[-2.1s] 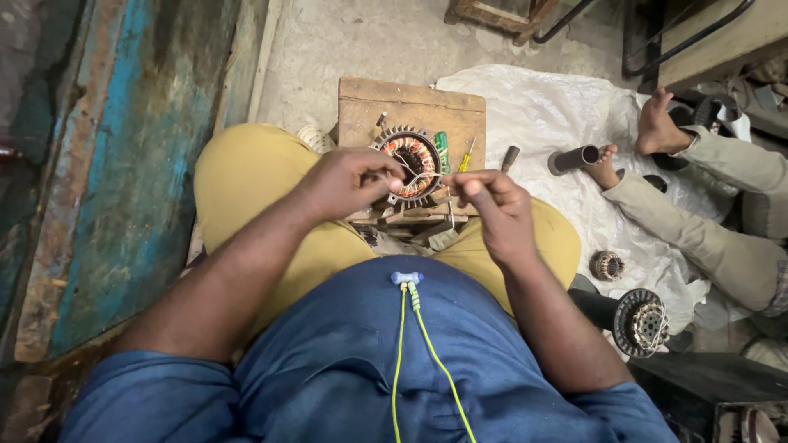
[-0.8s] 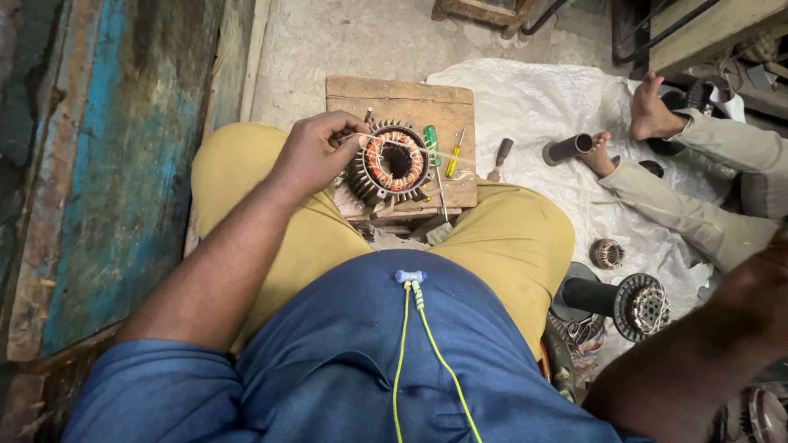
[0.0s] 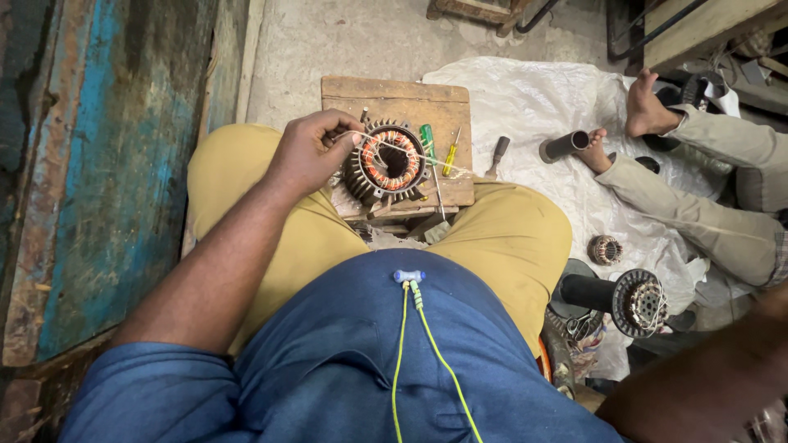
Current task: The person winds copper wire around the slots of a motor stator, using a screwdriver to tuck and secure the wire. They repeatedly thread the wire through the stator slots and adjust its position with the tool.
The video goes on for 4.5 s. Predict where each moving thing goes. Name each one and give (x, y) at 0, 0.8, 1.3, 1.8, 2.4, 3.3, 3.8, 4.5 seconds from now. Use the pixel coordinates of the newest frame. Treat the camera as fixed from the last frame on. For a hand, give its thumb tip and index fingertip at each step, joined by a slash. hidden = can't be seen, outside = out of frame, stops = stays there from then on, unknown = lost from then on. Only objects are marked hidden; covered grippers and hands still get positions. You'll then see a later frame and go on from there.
white binding thread: (425, 158) (376, 158) (372, 155) (373, 155) (374, 155) (379, 152) (382, 150) (374, 148)
left hand: (357, 139)/(357, 130) (362, 173)/(361, 165) (362, 162)/(362, 154) (359, 159)/(359, 150) (357, 159)/(358, 149) (371, 162)/(368, 151) (370, 155)/(367, 147) (366, 152)/(361, 146)
right hand: (730, 265)/(731, 257) (407, 170)/(389, 164) (399, 153)/(388, 155) (408, 148)/(393, 150) (391, 162)/(403, 153) (385, 150)/(395, 145) (384, 154)/(394, 149) (386, 159)/(378, 148)

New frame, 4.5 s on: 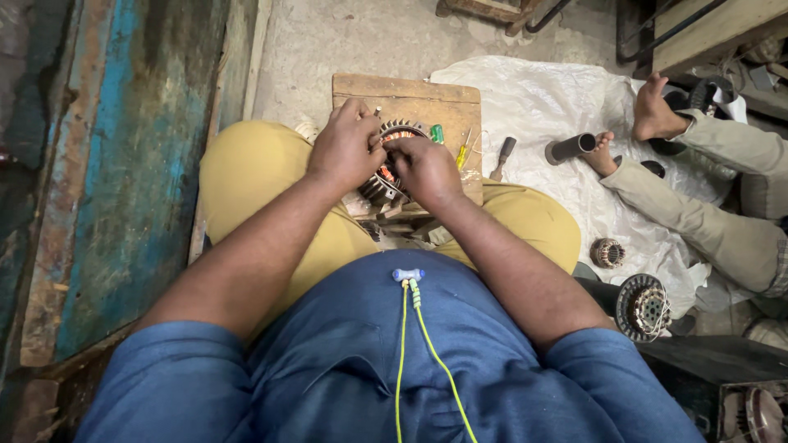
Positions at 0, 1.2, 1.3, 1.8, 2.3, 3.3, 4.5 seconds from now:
white binding thread: (384, 144) (387, 135) (386, 134) (387, 137) (382, 139) (375, 172) (406, 160)
left hand: (376, 147)/(371, 141) (379, 140)/(373, 123) stops
right hand: (395, 155)/(388, 144) (393, 152)/(402, 140) (393, 151)/(402, 138) (392, 155)/(403, 148) (392, 157)/(399, 150) (400, 191)/(402, 177) (438, 171)/(429, 166)

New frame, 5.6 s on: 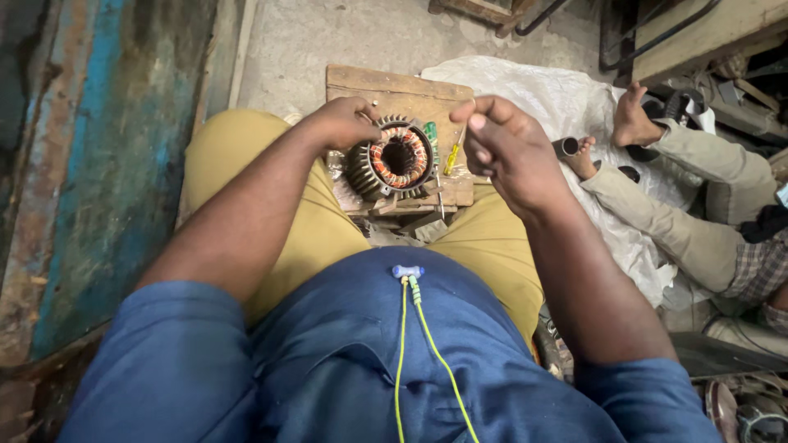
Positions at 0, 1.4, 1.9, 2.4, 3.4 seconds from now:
white binding thread: (412, 127) (425, 146) (417, 164) (420, 165) (496, 218)
left hand: (380, 138)/(375, 121) (377, 139)/(376, 131) (375, 146)/(379, 142) (372, 142)/(377, 139) (453, 209)/(457, 204)
right hand: (482, 137)/(467, 134) (477, 175)/(464, 179) (466, 200)/(454, 205) (468, 201)/(456, 205) (715, 287)/(705, 272)

